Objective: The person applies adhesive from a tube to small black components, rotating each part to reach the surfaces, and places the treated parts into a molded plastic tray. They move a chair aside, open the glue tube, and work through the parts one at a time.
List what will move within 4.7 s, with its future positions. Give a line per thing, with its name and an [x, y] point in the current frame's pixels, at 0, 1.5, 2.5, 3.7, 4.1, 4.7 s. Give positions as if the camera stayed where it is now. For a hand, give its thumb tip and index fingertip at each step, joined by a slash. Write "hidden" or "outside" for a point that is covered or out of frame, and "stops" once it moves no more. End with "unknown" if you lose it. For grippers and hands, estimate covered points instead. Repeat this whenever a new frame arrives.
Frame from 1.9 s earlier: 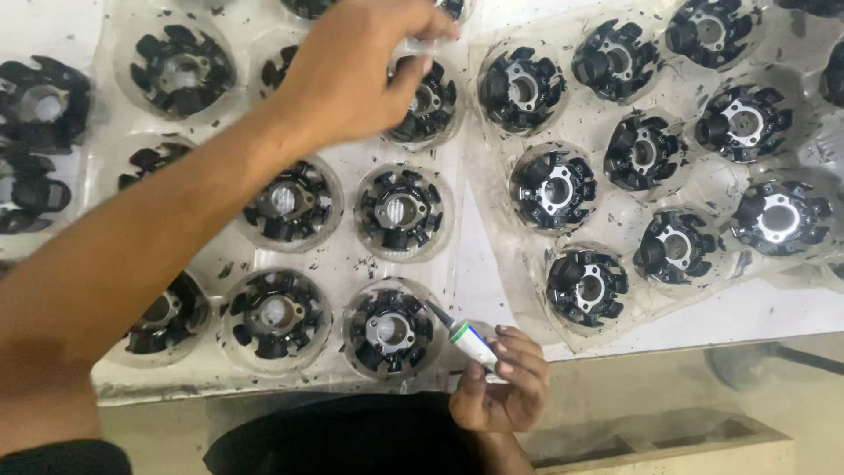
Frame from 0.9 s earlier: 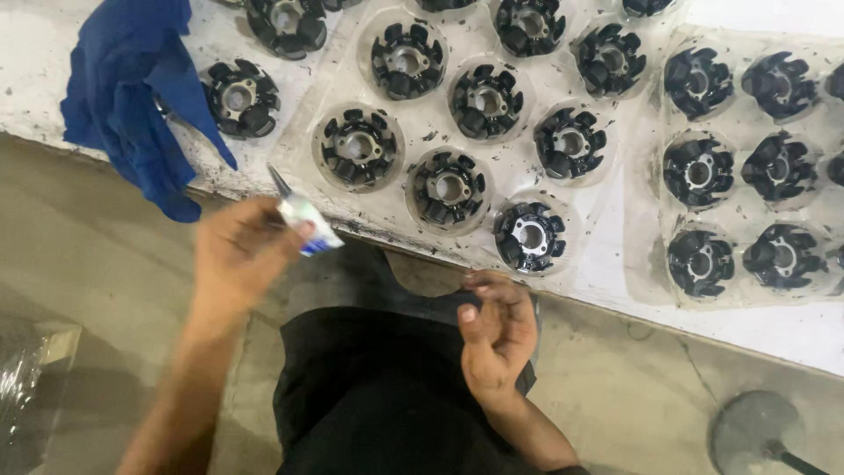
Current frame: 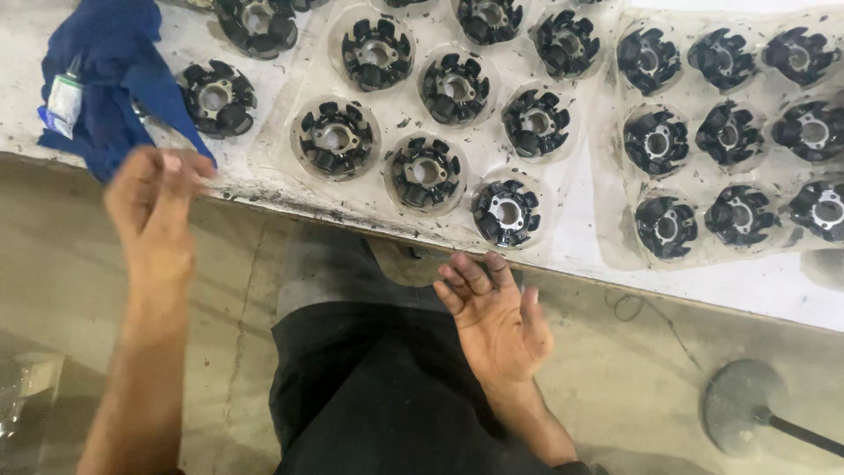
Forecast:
clear plastic tray of round black stators: [736, 139] [801, 134] outside [458, 63] [475, 22] [483, 31]
left hand: [177, 157]/[182, 174] [587, 224]/[563, 167] [576, 174]/[565, 141] [419, 262]/[370, 243] [357, 264]/[316, 252] [276, 126]/[253, 81]
right hand: [536, 290]/[488, 258] outside outside unknown

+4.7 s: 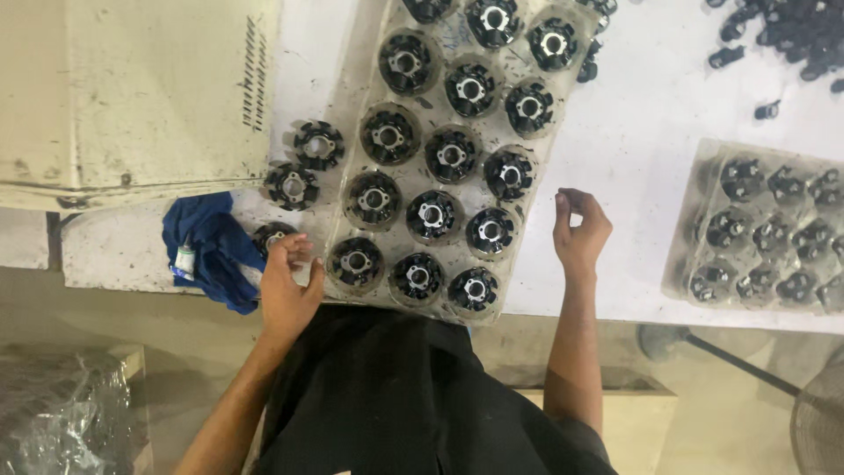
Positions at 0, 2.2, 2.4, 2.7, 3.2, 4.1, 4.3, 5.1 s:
clear plastic tray of round black stators: [448, 153] [396, 148] [389, 186] [385, 243] [368, 238] [389, 367] [373, 446] outside
right hand: [563, 196]/[565, 194] [407, 307]/[405, 291] [414, 312]/[411, 295] [410, 361]/[406, 342] [390, 375]/[384, 354] outside outside outside

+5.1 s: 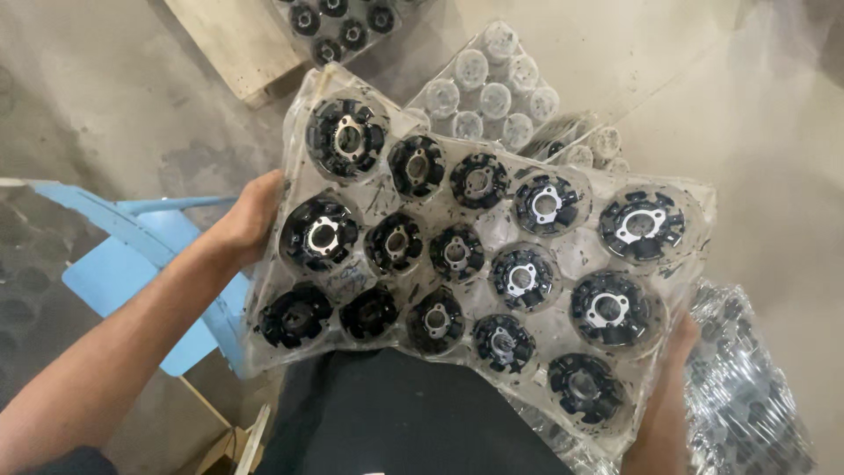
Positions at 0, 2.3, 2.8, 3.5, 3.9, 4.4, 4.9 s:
clear plastic tray of round black stators: [464, 255] [310, 5] outside outside stops
left hand: [300, 178]/[339, 184] outside outside outside [241, 21]/[229, 29] [226, 80]/[217, 77] [154, 235]/[87, 219]
right hand: [686, 295]/[663, 288] [383, 3]/[375, 18] outside/[369, 5] [353, 15]/[360, 30] [347, 65]/[349, 77] [395, 135]/[399, 143] [384, 152]/[388, 152]

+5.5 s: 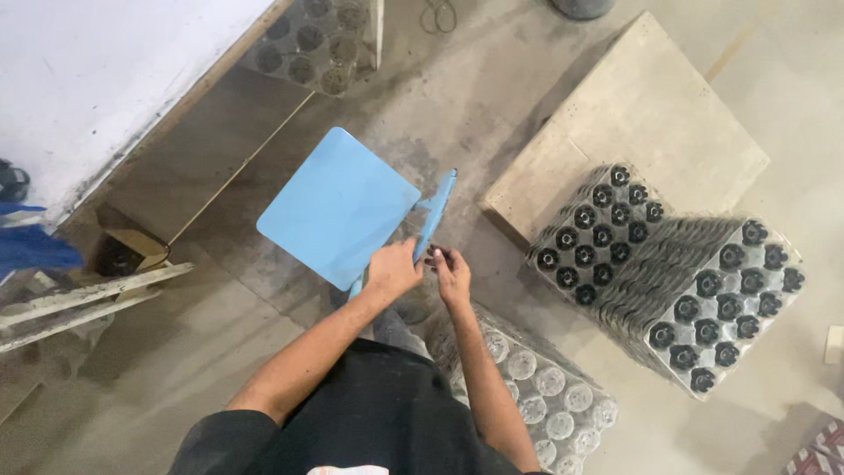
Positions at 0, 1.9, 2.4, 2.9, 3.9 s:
light blue chair: [363, 218] [404, 195] [420, 135] [494, 48] [541, 50]
right hand: [434, 242]/[429, 236] [412, 97]/[407, 121] [451, 15]/[446, 44] outside outside/[713, 9]

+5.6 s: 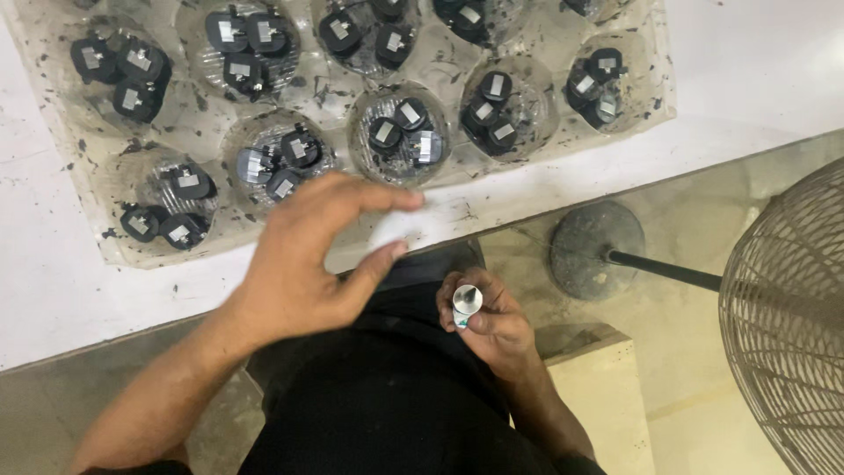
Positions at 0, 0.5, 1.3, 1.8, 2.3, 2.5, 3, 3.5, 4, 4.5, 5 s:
white glue tube with black nozzle: [466, 303] [527, 279] [532, 275] [506, 301] [494, 311] [487, 314] [487, 314] [486, 307] [495, 304] [489, 307] [505, 312]
small black coil component: [466, 17] [435, 103] [384, 246] [368, 274] [360, 285] [365, 284] [361, 283] [354, 274] [384, 289] stops
right hand: [477, 320]/[462, 287] [531, 292]/[542, 263] [532, 294]/[569, 282] [509, 314]/[552, 313] [492, 323]/[533, 332] [492, 334]/[520, 336] [484, 329]/[515, 340] [485, 319]/[516, 335] [496, 318]/[535, 332] [491, 319]/[520, 328] [509, 323]/[545, 334]

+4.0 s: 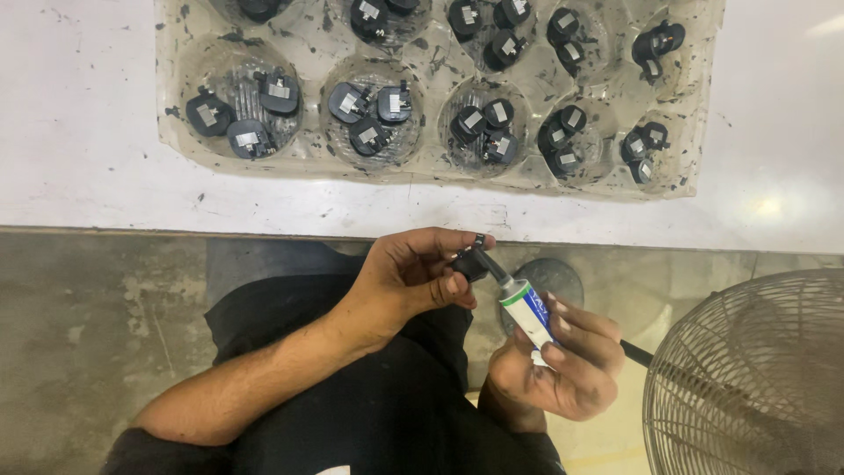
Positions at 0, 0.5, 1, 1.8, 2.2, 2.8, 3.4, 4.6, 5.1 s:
white glue tube with black nozzle: [527, 311] [521, 313] [531, 322] [578, 332] [567, 319] [571, 305] [528, 318] [518, 328] [517, 323]
small black coil component: [470, 261] [469, 264] [485, 264] [609, 55] [601, 50] stops
small black coil component: [563, 24] [563, 24] hidden hidden hidden [542, 143] [460, 248] [460, 254] [465, 259]
left hand: [460, 283]/[479, 241] [447, 279]/[467, 249] [443, 271]/[471, 245] [575, 61]/[564, 38] [519, 36]/[521, 18] [509, 159]/[530, 104] [455, 267]/[462, 218] [454, 283]/[467, 230] [457, 284]/[466, 239]
right hand: [526, 324]/[559, 346] [520, 324]/[545, 339] [532, 333]/[565, 350] [581, 348]/[611, 355] [565, 327]/[598, 339] [574, 321]/[602, 316] [529, 331]/[562, 337] [510, 342]/[537, 353] [508, 341]/[542, 349]

